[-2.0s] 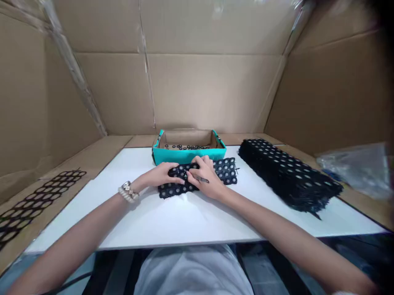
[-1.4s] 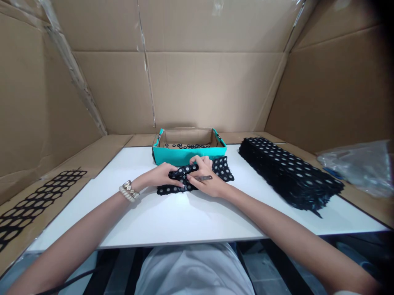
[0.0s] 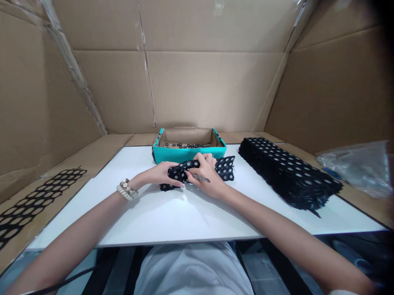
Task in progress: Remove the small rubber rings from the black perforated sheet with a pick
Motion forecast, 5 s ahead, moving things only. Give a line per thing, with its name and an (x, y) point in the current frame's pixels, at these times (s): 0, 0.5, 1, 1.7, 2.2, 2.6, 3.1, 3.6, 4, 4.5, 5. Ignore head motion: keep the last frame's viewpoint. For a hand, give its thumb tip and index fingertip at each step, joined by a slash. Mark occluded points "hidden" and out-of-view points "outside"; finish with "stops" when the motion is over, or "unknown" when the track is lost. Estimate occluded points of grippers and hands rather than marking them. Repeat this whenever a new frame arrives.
metal pick: (201, 178) (216, 162) (217, 161) (222, 158) (217, 161) (218, 162) (215, 162) (200, 167) (200, 168) (199, 171) (195, 173)
left hand: (184, 186)/(182, 174) (168, 187)/(180, 179) (194, 185)/(187, 171) (191, 172)/(185, 184) (191, 166)/(180, 184) (187, 165)/(179, 181) (185, 161)/(177, 179) (184, 168)/(172, 181) (182, 165)/(175, 179) (182, 166)/(174, 180) (177, 175)/(182, 169)
right hand: (186, 172)/(194, 181) (200, 159)/(205, 172) (201, 158)/(202, 166) (202, 151)/(208, 164) (199, 155)/(206, 170) (206, 150)/(205, 169) (206, 150)/(199, 157) (194, 159)/(195, 171) (191, 161)/(190, 174) (188, 165)/(188, 175) (184, 168)/(188, 180)

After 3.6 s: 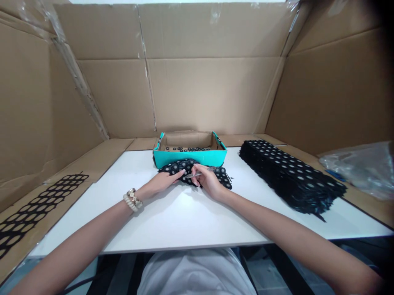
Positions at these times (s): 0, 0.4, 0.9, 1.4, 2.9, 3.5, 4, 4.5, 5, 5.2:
black perforated rubber sheet: (192, 171) (192, 171) (192, 171) (194, 169) (191, 173) (192, 177) (194, 179) stops
metal pick: (201, 171) (200, 172) (200, 175) (196, 177) (198, 167) (204, 172) (204, 175) (200, 172) (218, 171) (216, 175)
left hand: (184, 172)/(172, 186) (183, 169)/(176, 183) (182, 170)/(175, 185) (178, 179)/(183, 173) (178, 161)/(179, 163) (180, 166)/(182, 167) (187, 173)/(189, 173) (192, 179)/(189, 179) (189, 176)/(186, 179) (189, 175)/(187, 178)
right hand: (194, 163)/(195, 175) (191, 165)/(190, 178) (188, 169)/(189, 179) (184, 172)/(188, 184) (191, 169)/(194, 169) (195, 170)/(199, 172) (193, 172)/(196, 172) (191, 169)/(194, 167) (205, 160)/(198, 168) (203, 162)/(199, 181)

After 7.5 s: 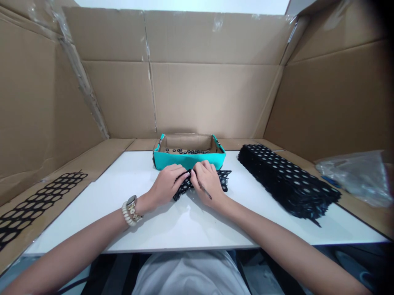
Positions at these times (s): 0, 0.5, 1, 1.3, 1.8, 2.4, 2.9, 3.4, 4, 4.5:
metal pick: (203, 188) (212, 177) (209, 181) (209, 180) (207, 182) (207, 185) (206, 188) (203, 184) (213, 180) (208, 181)
left hand: (189, 173)/(187, 181) (187, 170)/(185, 177) (183, 167)/(179, 174) (184, 168)/(181, 175) (184, 168)/(181, 174) (187, 180)/(182, 175) (188, 177)/(178, 182) (189, 179)/(179, 184) (188, 194)/(180, 193) (185, 185)/(179, 187)
right hand: (191, 172)/(195, 178) (194, 167)/(198, 177) (197, 169)/(198, 183) (196, 168)/(197, 185) (191, 172)/(191, 175) (190, 174)/(196, 178) (192, 172)/(194, 175) (190, 171)/(192, 173) (198, 167)/(197, 175) (198, 170)/(193, 174)

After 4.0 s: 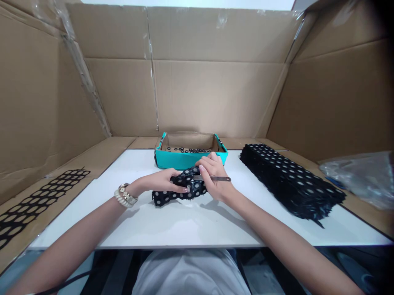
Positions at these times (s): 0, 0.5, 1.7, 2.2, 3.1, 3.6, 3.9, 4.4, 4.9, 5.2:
black perforated rubber sheet: (191, 182) (191, 179) (190, 177) (189, 176) (192, 173) (193, 172) (194, 173) stops
metal pick: (214, 179) (210, 180) (206, 186) (206, 186) (203, 190) (203, 190) (203, 190) (212, 186) stops
left hand: (189, 192)/(182, 191) (186, 183)/(181, 185) (186, 182)/(180, 184) (186, 182)/(181, 183) (190, 180)/(177, 184) (190, 178)/(182, 185) (193, 181)/(184, 189) (190, 177)/(183, 182) (189, 183)/(184, 185) (189, 183)/(184, 185)
right hand: (200, 165)/(198, 173) (200, 168)/(195, 172) (192, 177)/(192, 188) (194, 176)/(194, 189) (192, 176)/(196, 184) (193, 176)/(195, 181) (192, 175)/(194, 179) (195, 172)/(198, 184) stops

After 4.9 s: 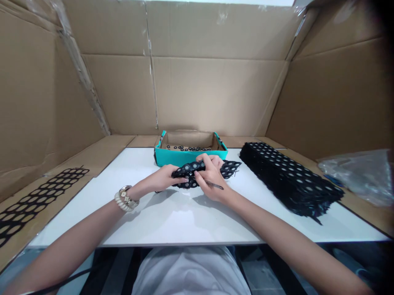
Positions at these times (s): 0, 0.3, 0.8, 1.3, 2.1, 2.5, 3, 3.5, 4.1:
black perforated rubber sheet: (193, 173) (193, 174) (192, 175) (190, 177) (184, 176) stops
metal pick: (212, 184) (212, 183) (213, 185) (207, 181) (198, 178) (196, 180) (198, 177) (199, 176) (197, 180)
left hand: (189, 181)/(184, 183) (189, 182)/(184, 183) (188, 181)/(187, 182) (187, 190)/(184, 184) (180, 185)/(177, 183) stops
right hand: (196, 171)/(202, 184) (195, 172)/(201, 184) (195, 172)/(201, 184) (192, 173)/(197, 185) (185, 172)/(190, 190) (181, 178)/(184, 191) (184, 172)/(190, 186) (187, 170)/(188, 188) (184, 174)/(186, 190)

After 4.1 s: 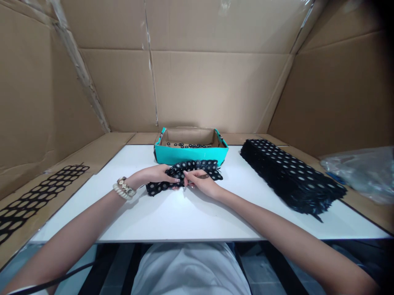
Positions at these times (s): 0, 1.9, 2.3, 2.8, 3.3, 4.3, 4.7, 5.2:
metal pick: (197, 177) (192, 176) (189, 172) (192, 168) (194, 168) (191, 172) stops
left hand: (180, 181)/(179, 181) (180, 182)/(176, 172) (181, 183)/(177, 174) (179, 183)/(178, 174) (179, 183)/(178, 174) (180, 182)/(178, 169) (181, 182)/(178, 170) (180, 183)/(179, 172)
right hand: (184, 171)/(186, 187) (180, 180)/(185, 174) (182, 175)/(183, 177) (186, 170)/(186, 173) (187, 168)/(189, 177) (184, 173)/(189, 187) (185, 172)/(192, 192) (184, 174)/(193, 190)

